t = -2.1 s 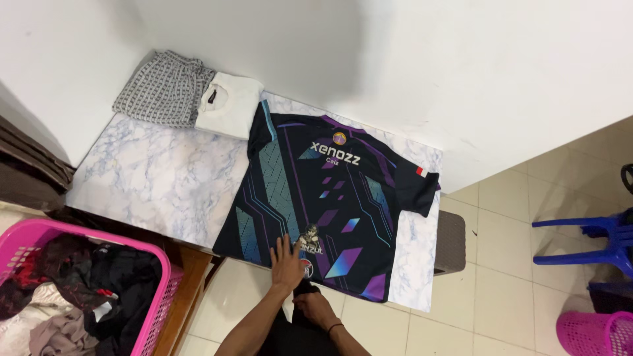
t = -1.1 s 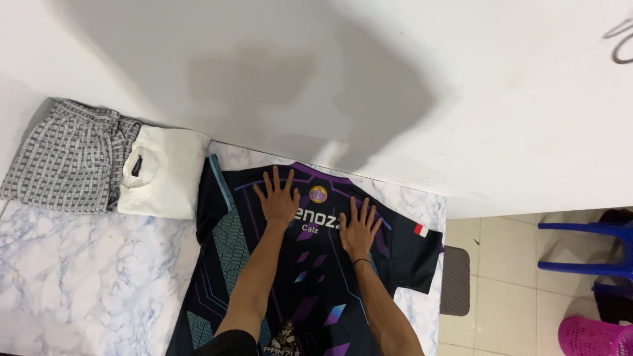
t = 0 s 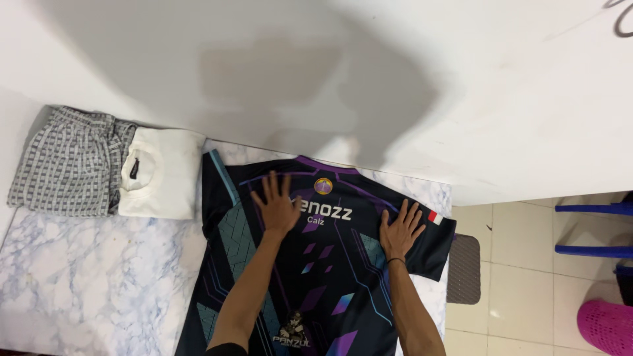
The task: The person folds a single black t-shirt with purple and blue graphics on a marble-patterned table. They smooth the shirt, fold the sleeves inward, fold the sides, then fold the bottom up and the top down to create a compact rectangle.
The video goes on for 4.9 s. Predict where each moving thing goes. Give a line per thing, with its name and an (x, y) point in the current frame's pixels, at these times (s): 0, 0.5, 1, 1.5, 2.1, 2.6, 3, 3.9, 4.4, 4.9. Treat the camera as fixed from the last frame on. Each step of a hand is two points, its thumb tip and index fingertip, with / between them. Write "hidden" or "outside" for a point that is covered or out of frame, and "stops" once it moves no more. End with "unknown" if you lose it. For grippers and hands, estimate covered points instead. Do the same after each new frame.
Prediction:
black t-shirt with purple and blue graphics: (308, 263) (306, 260) (306, 262) (307, 270) (307, 273) (305, 284) (305, 291) (308, 291) (305, 292) (307, 282)
left hand: (299, 197)/(286, 175) (263, 185)/(252, 168) (236, 216)/(222, 201) (223, 304)/(207, 293) (206, 315)/(203, 307) (202, 335)/(193, 329) (198, 324)/(198, 322) (198, 336)/(195, 324) (225, 352)/(206, 324) (235, 341)/(230, 317)
right hand: (384, 211)/(407, 200) (309, 219)/(325, 200) (305, 222)/(324, 203) (237, 276)/(229, 261) (209, 336)/(209, 315) outside/(245, 337) outside/(282, 352) outside outside outside/(318, 339)

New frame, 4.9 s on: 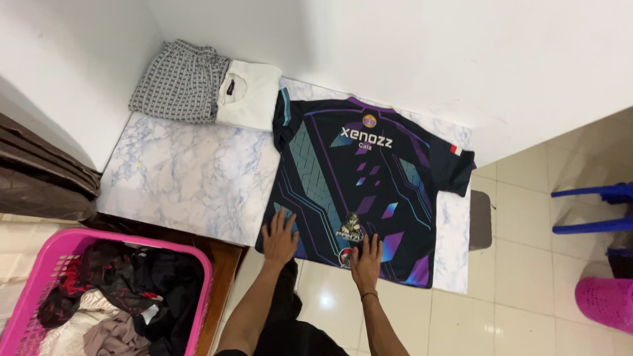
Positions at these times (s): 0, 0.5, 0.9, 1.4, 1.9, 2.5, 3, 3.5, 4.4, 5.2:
black t-shirt with purple and blue graphics: (357, 185) (357, 189) (351, 181) (351, 184) (351, 185) (355, 187) (364, 193) (371, 200) stops
left hand: (296, 234)/(292, 215) (273, 195)/(272, 187) (283, 147)/(277, 140) (281, 141)/(276, 137) (291, 137)/(284, 130) (293, 190)/(284, 184) (292, 205)/(282, 197) (301, 243)/(290, 233) (312, 259)/(308, 249) (339, 253)/(334, 248)
right hand: (354, 247)/(366, 233) (337, 200)/(340, 190) (291, 139)/(290, 134) (299, 126)/(293, 128) (300, 126)/(301, 127) (326, 138)/(323, 132) (351, 141)/(344, 133) (370, 152)/(364, 143) (381, 170)/(369, 170) (381, 166)/(379, 172)

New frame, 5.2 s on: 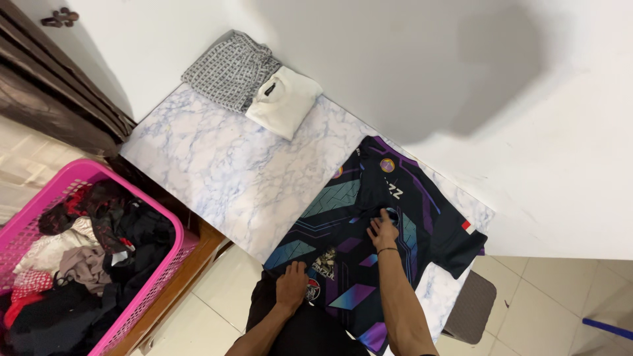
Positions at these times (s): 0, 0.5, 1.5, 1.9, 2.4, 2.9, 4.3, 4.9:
black t-shirt with purple and blue graphics: (359, 235) (360, 236) (359, 229) (357, 211) (358, 208) (360, 212) stops
left hand: (304, 273)/(302, 266) (309, 281)/(305, 265) (343, 176)/(339, 174) (345, 158)/(342, 157) (354, 145)/(353, 138) (357, 139)/(354, 139) (357, 123)/(355, 123) (355, 123)/(351, 113)
right hand: (382, 206)/(380, 212) (409, 224)/(392, 214) (339, 201)/(358, 184) (335, 183)/(352, 169) (365, 147)/(375, 144) (370, 134)/(373, 136) (373, 168)/(384, 173) (403, 185)/(423, 184)

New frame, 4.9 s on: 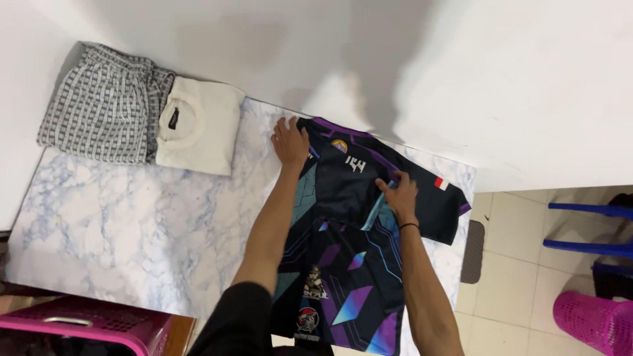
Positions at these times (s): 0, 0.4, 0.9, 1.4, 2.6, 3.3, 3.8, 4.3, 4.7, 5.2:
black t-shirt with purple and blue graphics: (346, 229) (341, 232) (345, 240) (342, 243) (345, 256) stops
left hand: (303, 129)/(294, 118) (326, 244)/(317, 221) (314, 283)/(306, 263) (296, 322)/(294, 310) (273, 326)/(259, 322) (269, 343)/(262, 324) (259, 344)/(257, 325) (256, 343)/(250, 326) (257, 335)/(272, 333) (255, 343)/(261, 331)
right hand: (378, 183)/(398, 173) (376, 214)/(394, 201) (364, 257)/(375, 244) (312, 320)/(315, 295) (294, 341)/(297, 333) (297, 336)/(298, 329) (301, 332)/(298, 324) (297, 332)/(296, 326) (291, 344)/(289, 341) (297, 341)/(303, 344)

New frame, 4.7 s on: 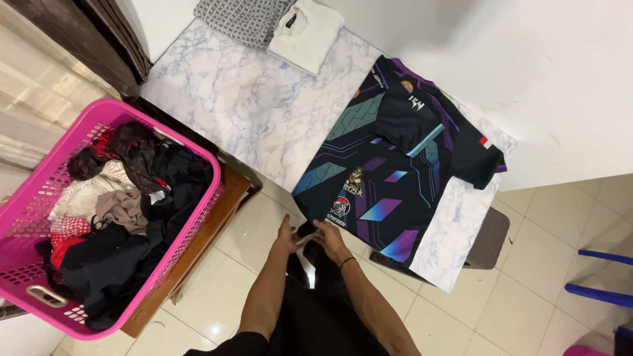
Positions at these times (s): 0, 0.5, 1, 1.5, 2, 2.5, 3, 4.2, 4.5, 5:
black t-shirt with purple and blue graphics: (381, 161) (381, 163) (378, 164) (380, 164) (380, 166) (381, 163) (381, 163) (389, 152) stops
left hand: (287, 213)/(296, 226) (283, 218)/(289, 216) (275, 223)/(274, 220) (302, 210)/(294, 200) (293, 206)/(289, 204) (289, 194)/(283, 186) (331, 174)/(328, 158) (374, 110)/(373, 90) (381, 109)/(382, 86) (386, 91)/(388, 73)
right hand: (315, 220)/(313, 224) (320, 223)/(324, 228) (318, 230)/(325, 226) (336, 213)/(335, 212) (336, 193)/(336, 199) (337, 196)/(337, 204) (339, 169)/(348, 155) (378, 136)/(394, 125) (385, 136)/(395, 127) (407, 143)/(428, 142)

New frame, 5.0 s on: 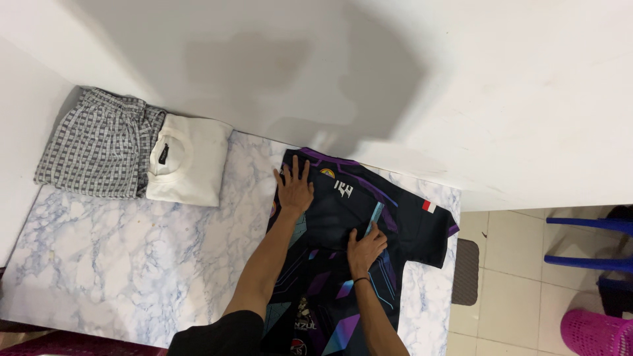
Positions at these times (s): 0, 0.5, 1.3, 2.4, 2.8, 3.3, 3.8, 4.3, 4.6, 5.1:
left hand: (311, 183)/(306, 161) (319, 229)/(313, 206) (297, 181)/(300, 189) (284, 198)/(281, 195) (283, 194)/(274, 183) (280, 182)/(278, 181) (282, 183)/(279, 181) (295, 200)/(284, 192) (294, 199)/(283, 196) (287, 195)/(281, 191)
right hand: (353, 231)/(374, 224) (364, 222)/(373, 222) (292, 234)/(297, 205) (317, 221)/(323, 220) (316, 222)/(324, 218) (320, 221)/(324, 219) stops

